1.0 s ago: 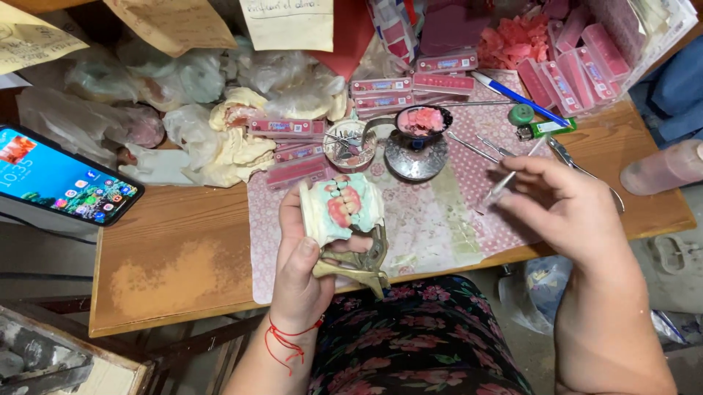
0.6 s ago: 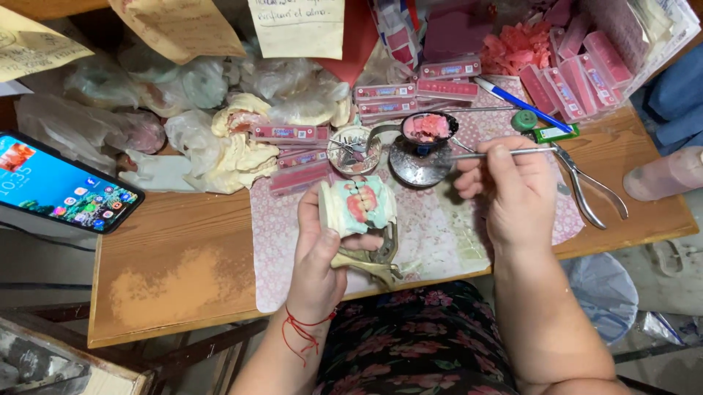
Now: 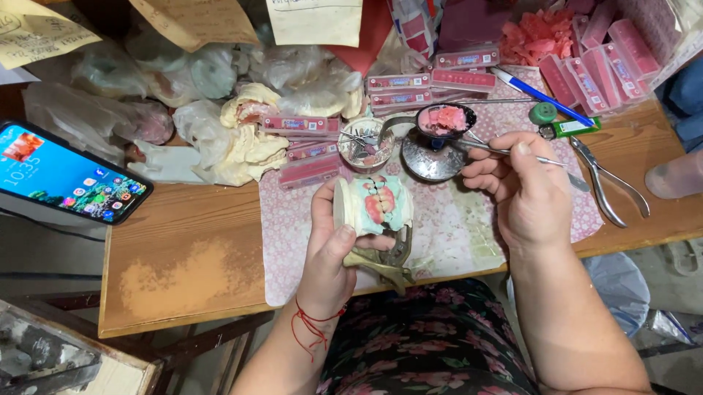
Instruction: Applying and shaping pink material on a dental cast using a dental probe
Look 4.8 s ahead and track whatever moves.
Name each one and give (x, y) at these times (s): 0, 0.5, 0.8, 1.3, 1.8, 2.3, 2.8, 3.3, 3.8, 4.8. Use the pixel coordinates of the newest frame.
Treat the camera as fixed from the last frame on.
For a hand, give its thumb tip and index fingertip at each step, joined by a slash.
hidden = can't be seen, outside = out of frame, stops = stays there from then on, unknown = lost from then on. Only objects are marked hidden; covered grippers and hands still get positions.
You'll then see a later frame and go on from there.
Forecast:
metal dental probe: (507, 151) (511, 153) (511, 155) (539, 161) (521, 151) (521, 163) (523, 157) (517, 154) (512, 156) (473, 216)
left hand: (350, 232)/(344, 184) (353, 232)/(346, 183) (354, 233)/(346, 183) (355, 232)/(346, 185) (355, 233)/(347, 185) (355, 235)/(347, 184) (357, 235)/(347, 186) (357, 236)/(347, 186) (355, 235)/(347, 188) (344, 233)/(360, 187)
right hand: (520, 143)/(498, 142) (521, 148)/(498, 146) (522, 149)/(499, 148) (547, 151)/(525, 152) (535, 144)/(514, 144) (526, 160)/(513, 156) (538, 151)/(518, 148) (535, 150)/(512, 146) (528, 151)/(506, 147) (501, 210)/(483, 211)

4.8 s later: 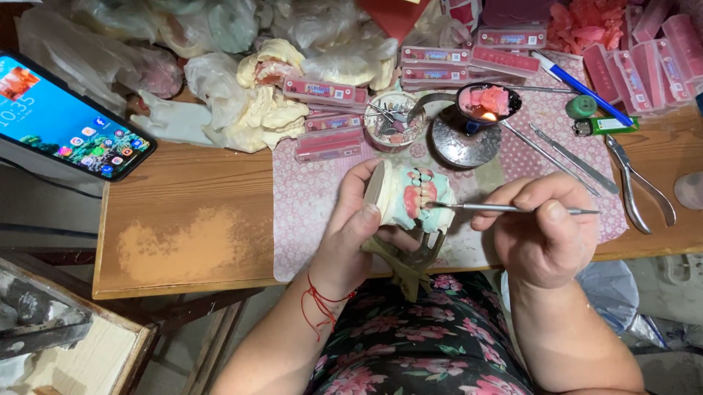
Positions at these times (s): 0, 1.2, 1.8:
metal dental probe: (512, 208) (517, 217) (578, 142)
right hand: (546, 205)/(523, 204) (545, 225)/(522, 214) (606, 132)/(572, 132)

